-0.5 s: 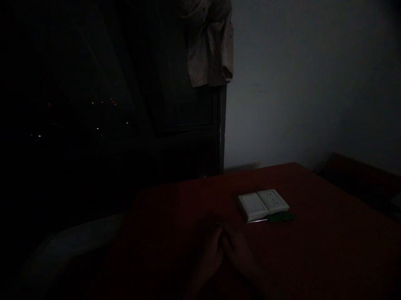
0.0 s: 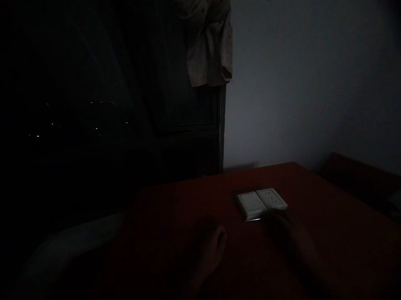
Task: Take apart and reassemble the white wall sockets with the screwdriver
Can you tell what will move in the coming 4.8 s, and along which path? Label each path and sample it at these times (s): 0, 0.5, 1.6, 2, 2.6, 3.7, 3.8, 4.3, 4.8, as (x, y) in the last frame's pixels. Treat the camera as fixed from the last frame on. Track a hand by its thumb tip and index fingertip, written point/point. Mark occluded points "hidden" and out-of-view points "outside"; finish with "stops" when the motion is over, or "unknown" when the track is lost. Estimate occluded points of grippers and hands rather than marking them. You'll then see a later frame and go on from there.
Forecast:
green-handled screwdriver: (269, 217) (272, 220) (268, 203) (240, 214) (249, 276) (242, 280) (241, 278) (237, 281) (236, 273)
white wall switch body: (251, 205) (251, 205) (237, 214) (207, 233) (206, 234) (205, 233) (205, 232) stops
white five-hole wall socket: (271, 199) (271, 199) (254, 209) (227, 222) stops
white square cover frame: (251, 203) (251, 203) (237, 213) (207, 231) (206, 232) (206, 231) (205, 230) stops
white switch rocker: (255, 203) (255, 203) (241, 212) (211, 229) (210, 231) (209, 230) (209, 229) stops
white switch rocker: (246, 204) (246, 204) (232, 214) (202, 233) (202, 235) (201, 234) (201, 232) stops
right hand: (275, 226)/(266, 215) (280, 227)/(270, 217) (265, 206)/(263, 210) (240, 217)/(237, 218) (257, 294)/(250, 272) (247, 289)/(237, 268) (246, 289)/(236, 268) (240, 282)/(232, 268) (242, 283)/(233, 265)

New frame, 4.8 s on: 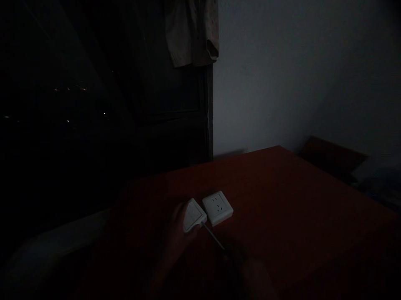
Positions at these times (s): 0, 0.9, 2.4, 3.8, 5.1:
green-handled screwdriver: (226, 252) (233, 246) (240, 236) (241, 237) (230, 238)
white wall switch body: (194, 217) (197, 229) (200, 238) stops
white square cover frame: (194, 215) (180, 208) (184, 197) stops
white switch rocker: (197, 213) (201, 223) (204, 234) (197, 223) (193, 192)
white switch rocker: (190, 217) (193, 230) (195, 238) stops
left hand: (194, 223)/(190, 202) (183, 213)/(179, 196) (204, 251)/(203, 220) (198, 232)/(196, 211) (193, 253)/(196, 223)
right hand: (232, 259)/(223, 244) (236, 250)/(227, 240) (252, 243)/(242, 244) (244, 239)/(240, 246) (237, 239)/(229, 243)

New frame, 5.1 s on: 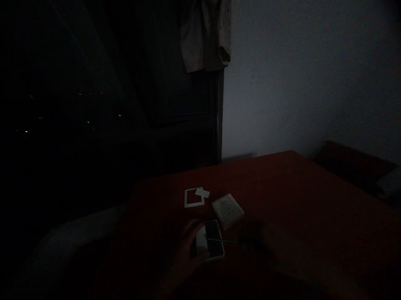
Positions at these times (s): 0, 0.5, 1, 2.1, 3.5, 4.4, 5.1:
green-handled screwdriver: (241, 242) (238, 245) (237, 257) hidden (236, 215) (224, 212) (223, 211)
white switch rocker: (202, 240) (201, 239) (201, 239) (191, 199) stops
left hand: (203, 254)/(205, 225) (203, 255)/(204, 224) (203, 254)/(204, 225) (192, 208)/(196, 197) (204, 236)/(204, 220) (206, 236)/(203, 219) (214, 251)/(206, 218)
right hand: (248, 244)/(239, 248) (251, 250)/(240, 251) (245, 269)/(234, 262) unknown

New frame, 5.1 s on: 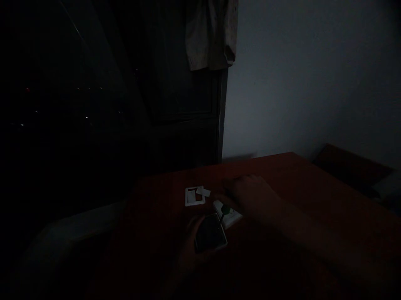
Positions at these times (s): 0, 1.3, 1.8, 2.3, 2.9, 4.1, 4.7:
green-handled screwdriver: (226, 209) (224, 203) (223, 207) (220, 203) hidden hidden (221, 211)
left hand: (215, 249)/(206, 216) (214, 247)/(205, 216) (213, 247)/(205, 215) (212, 248)/(205, 218) (208, 235)/(207, 225) (211, 239)/(207, 215) (211, 230)/(216, 229)
right hand: (221, 194)/(226, 193) (223, 211)/(217, 195) (217, 201)/(221, 193) (218, 200)/(220, 196) unknown

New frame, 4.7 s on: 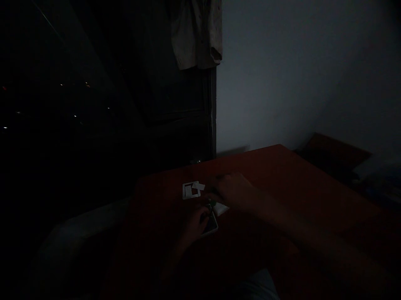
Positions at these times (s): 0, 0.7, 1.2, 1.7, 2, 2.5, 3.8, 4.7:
green-handled screwdriver: (212, 203) (214, 199) (215, 199) (214, 198) (214, 197) (213, 198) (242, 199) (245, 214)
left hand: (207, 219)/(211, 217) (206, 217)/(210, 216) (208, 217)/(212, 213) (208, 217)/(211, 216) (208, 215)/(212, 215) (205, 215)/(212, 215) (210, 216)/(213, 216) (188, 206)/(186, 211)
right hand: (211, 194)/(211, 186) (215, 203)/(208, 187) (211, 202)/(209, 190) (211, 198)/(209, 188) (214, 201)/(209, 190) (211, 201)/(207, 192) (255, 198)/(243, 188) (255, 211)/(248, 206)

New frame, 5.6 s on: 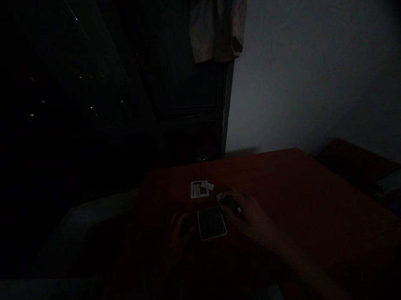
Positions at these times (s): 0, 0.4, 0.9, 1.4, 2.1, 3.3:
green-handled screwdriver: (226, 206) (199, 205) stops
left hand: (189, 226)/(187, 215) (204, 225)/(202, 215) stops
right hand: (225, 208)/(221, 201) (188, 210)/(198, 201) (190, 202)/(196, 194) (196, 201)/(199, 191) (196, 216)/(186, 200) (197, 209)/(193, 196)

